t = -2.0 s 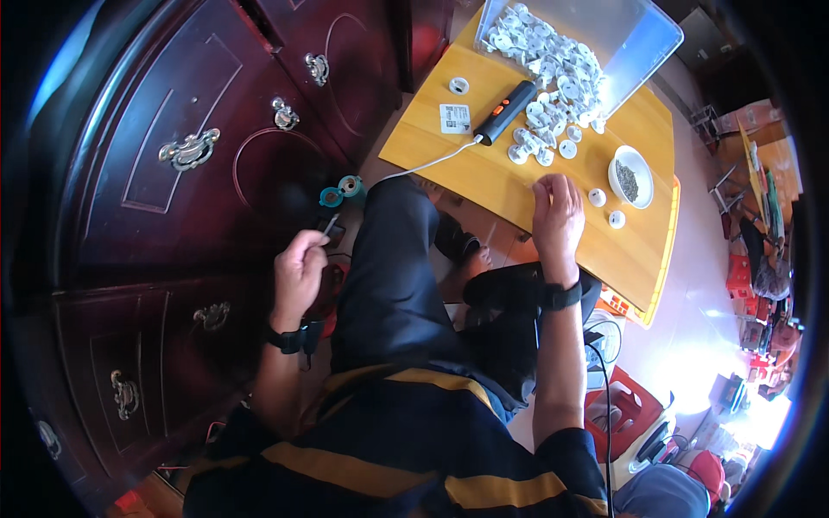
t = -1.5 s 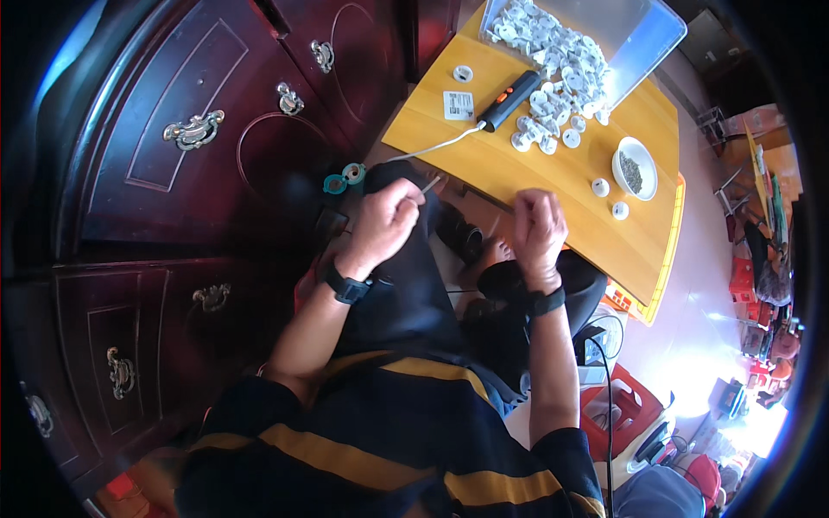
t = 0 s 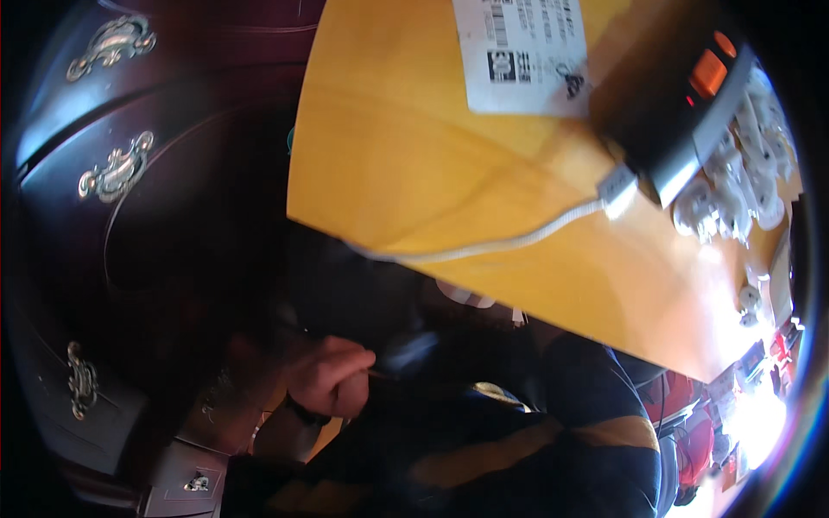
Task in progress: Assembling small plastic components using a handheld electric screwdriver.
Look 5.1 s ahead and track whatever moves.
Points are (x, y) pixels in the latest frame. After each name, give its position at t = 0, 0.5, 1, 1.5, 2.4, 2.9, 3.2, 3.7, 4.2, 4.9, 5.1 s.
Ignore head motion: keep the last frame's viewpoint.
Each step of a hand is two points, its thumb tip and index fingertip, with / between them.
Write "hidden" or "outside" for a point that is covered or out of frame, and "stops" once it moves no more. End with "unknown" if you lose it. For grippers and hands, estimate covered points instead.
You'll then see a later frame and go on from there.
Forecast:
thin metal hand tool: hidden (435, 315) (470, 293) (477, 283) (483, 286) (473, 307) (477, 295) (476, 280) (487, 260) (476, 237) (473, 230)
small pale scrap piece: hidden hidden hidden hidden hidden (485, 289) (488, 278) (493, 261) (499, 243) (491, 236) (489, 234)
left hand: (358, 361)/(372, 354) (401, 328)/(412, 317) (452, 303)/(454, 295) (464, 297)/(467, 286) (466, 294)/(475, 280) (460, 306)/(470, 290) (461, 296)/(474, 280) (459, 289)/(484, 269) (466, 268)/(489, 250) (474, 253)/(488, 231) (467, 220)/(473, 200)
right hand: (471, 188)/(473, 184) (473, 222)/(469, 216) (490, 276)/(477, 270) (499, 277)/(485, 271) (498, 279)/(489, 275) (493, 290)/(484, 288) (493, 282)/(485, 274) (493, 269)/(496, 245) (498, 253)/(499, 240) (496, 233)/(496, 231) (466, 256)/(466, 248)

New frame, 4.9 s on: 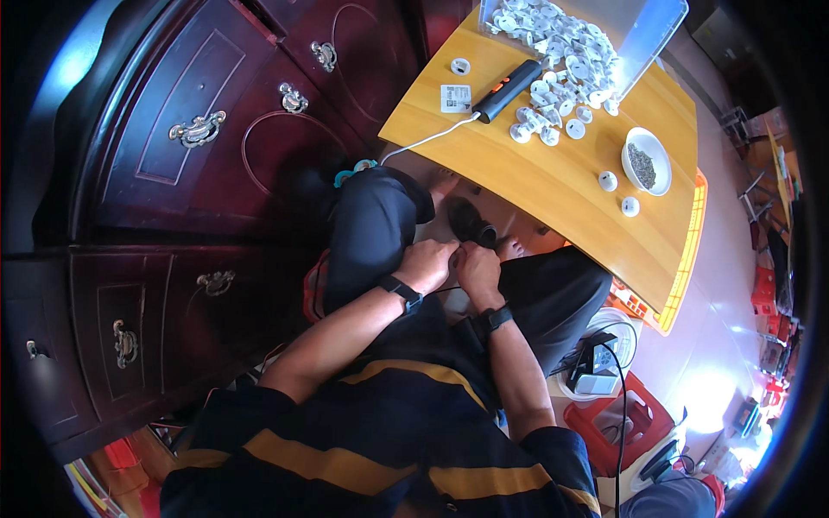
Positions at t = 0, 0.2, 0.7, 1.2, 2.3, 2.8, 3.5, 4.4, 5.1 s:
thin metal hand tool: (446, 240) (444, 236) (440, 227) (443, 231) (459, 229) (450, 225) (435, 219) stops
left hand: (444, 254)/(454, 245) (441, 232)/(446, 226) (444, 234)/(445, 234) (442, 237)/(440, 238) (449, 238)/(445, 240) (459, 252)/(452, 252) (437, 229)/(433, 230) (445, 238)/(445, 234) (439, 236)/(441, 235)
right hand: (459, 250)/(460, 253) (438, 268)/(438, 266) (448, 245)/(443, 245) (447, 244)/(446, 239) (457, 231)/(452, 236) (471, 227)/(465, 226) (457, 235)/(451, 233) (456, 237)/(453, 240) (449, 242)/(445, 244)

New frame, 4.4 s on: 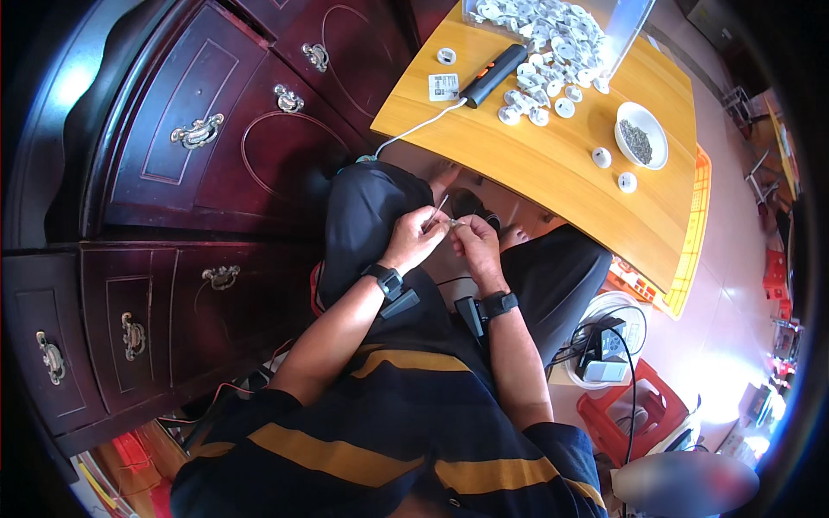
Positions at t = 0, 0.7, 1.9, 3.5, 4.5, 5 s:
thin metal hand tool: (438, 210) (440, 213) (415, 203) (415, 203) (414, 198) (407, 202)
left hand: (446, 226)/(446, 222) (441, 225)/(443, 224) (425, 213)/(422, 222) (423, 216)/(425, 211) (421, 216)/(419, 215) (416, 218)/(416, 218)
right hand: (458, 225)/(454, 228) (451, 231)/(448, 232) (433, 218)/(430, 221) (433, 209)/(430, 221) (433, 209)/(427, 221) (431, 209)/(423, 221)

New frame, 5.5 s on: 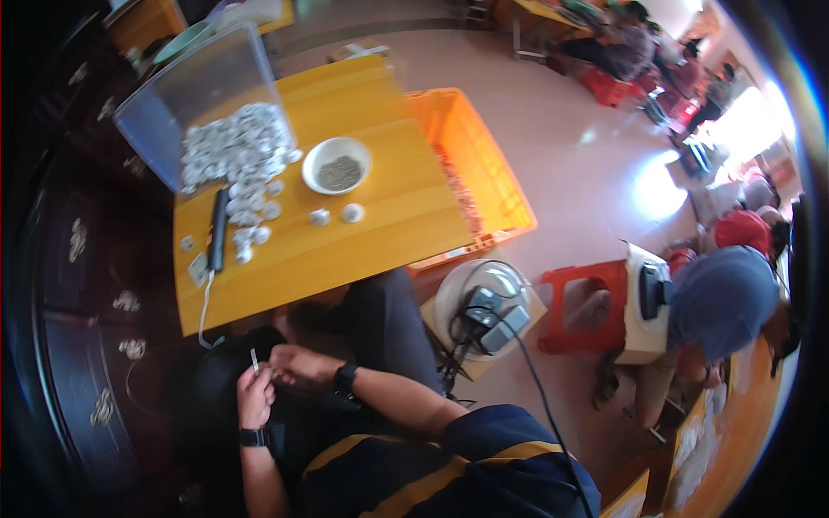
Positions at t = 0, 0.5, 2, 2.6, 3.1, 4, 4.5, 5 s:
thin metal hand tool: (255, 361) (274, 355) (260, 357) (275, 357) (262, 362) hidden hidden (199, 274)
left hand: (268, 368)/(269, 368) (275, 366)/(275, 367) (276, 365)/(278, 366) (278, 368)/(275, 365) (271, 369)/(275, 369) outside (270, 378)/(271, 342) (199, 286)/(201, 275)
right hand: (271, 357)/(275, 367) (284, 356)/(287, 363) (282, 354)/(288, 365) (281, 358)/(289, 367) (279, 360)/(286, 368) (294, 355)/(293, 355) (293, 353)/(290, 356) (294, 365)/(287, 363)

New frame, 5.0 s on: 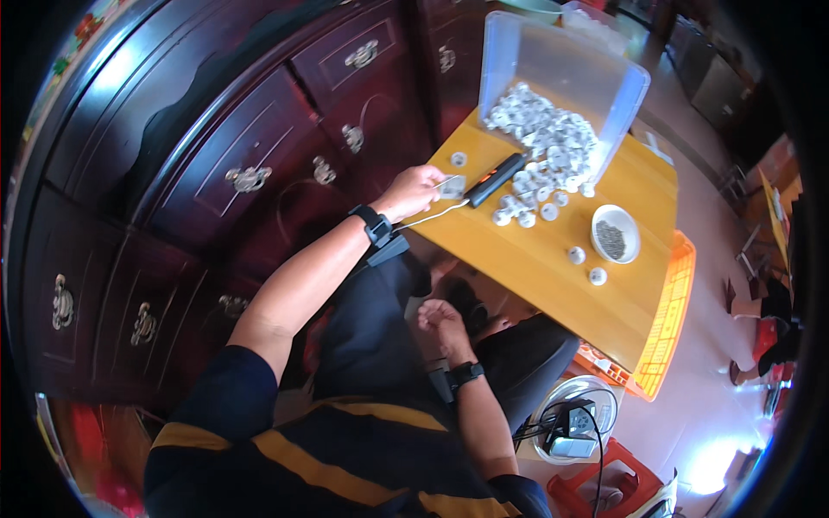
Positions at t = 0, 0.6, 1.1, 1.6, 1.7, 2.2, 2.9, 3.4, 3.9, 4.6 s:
black electric screwdriver: (495, 180) (495, 180) (495, 180) (495, 180) (495, 180) (495, 180) (495, 180) (501, 176) (452, 185) (403, 298)
thin metal hand tool: (444, 183) (454, 322) (467, 320) (359, 277) (345, 297) hidden hidden hidden hidden hidden
round white plastic component: (575, 255) (575, 255) (575, 255) (575, 255) (575, 255) (575, 255) (575, 255) (579, 257) (592, 280) hidden
left hand: (437, 190)/(442, 185) (447, 332)/(442, 316) (452, 322)/(451, 320) (359, 297)/(356, 299) (343, 307)/(342, 311) (349, 325)/(348, 315) (394, 235)/(394, 221) (495, 195)/(488, 170) (448, 208)/(454, 194) (401, 311)/(414, 298)
right hand: (425, 311)/(423, 305) (452, 308)/(440, 301) (468, 298)/(439, 291) (481, 297)/(454, 294) (478, 299)/(454, 298) (469, 309)/(455, 308) (537, 273)/(532, 268) (579, 266)/(588, 258) (596, 282)/(602, 283) (624, 229)/(625, 225)

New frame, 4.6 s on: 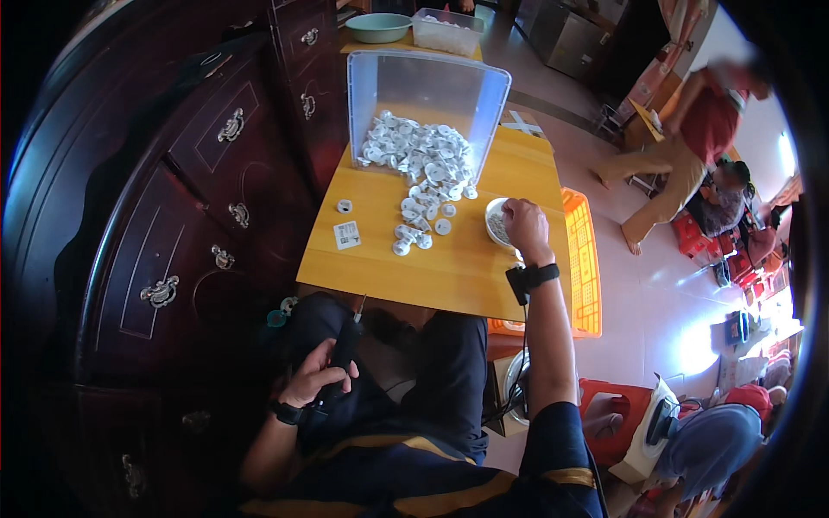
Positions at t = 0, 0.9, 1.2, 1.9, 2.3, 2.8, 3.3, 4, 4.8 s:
black electric screwdriver: (339, 359) (348, 365) (343, 366) (356, 362) (357, 363) (358, 364) (356, 370) (357, 359) (370, 356)
round white plastic component: (402, 247) (402, 247) (402, 247) (402, 247) (402, 247) (402, 247) (402, 247) (402, 245) (429, 261)
left hand: (342, 371)/(347, 354) (353, 367)/(362, 357) (348, 366)/(361, 354) (355, 363)/(368, 347) (355, 364)/(369, 346) (355, 362)/(370, 349) (352, 366)/(370, 359) (351, 360)/(367, 352) (363, 353)/(381, 346)
right hand: (508, 213)/(507, 209) (506, 212)/(505, 208) (503, 219)/(506, 215) (424, 267)/(422, 258) (395, 291)/(393, 282) (398, 295)/(396, 288) (397, 300)/(396, 293) (402, 254)/(404, 235) (428, 260)/(426, 253)

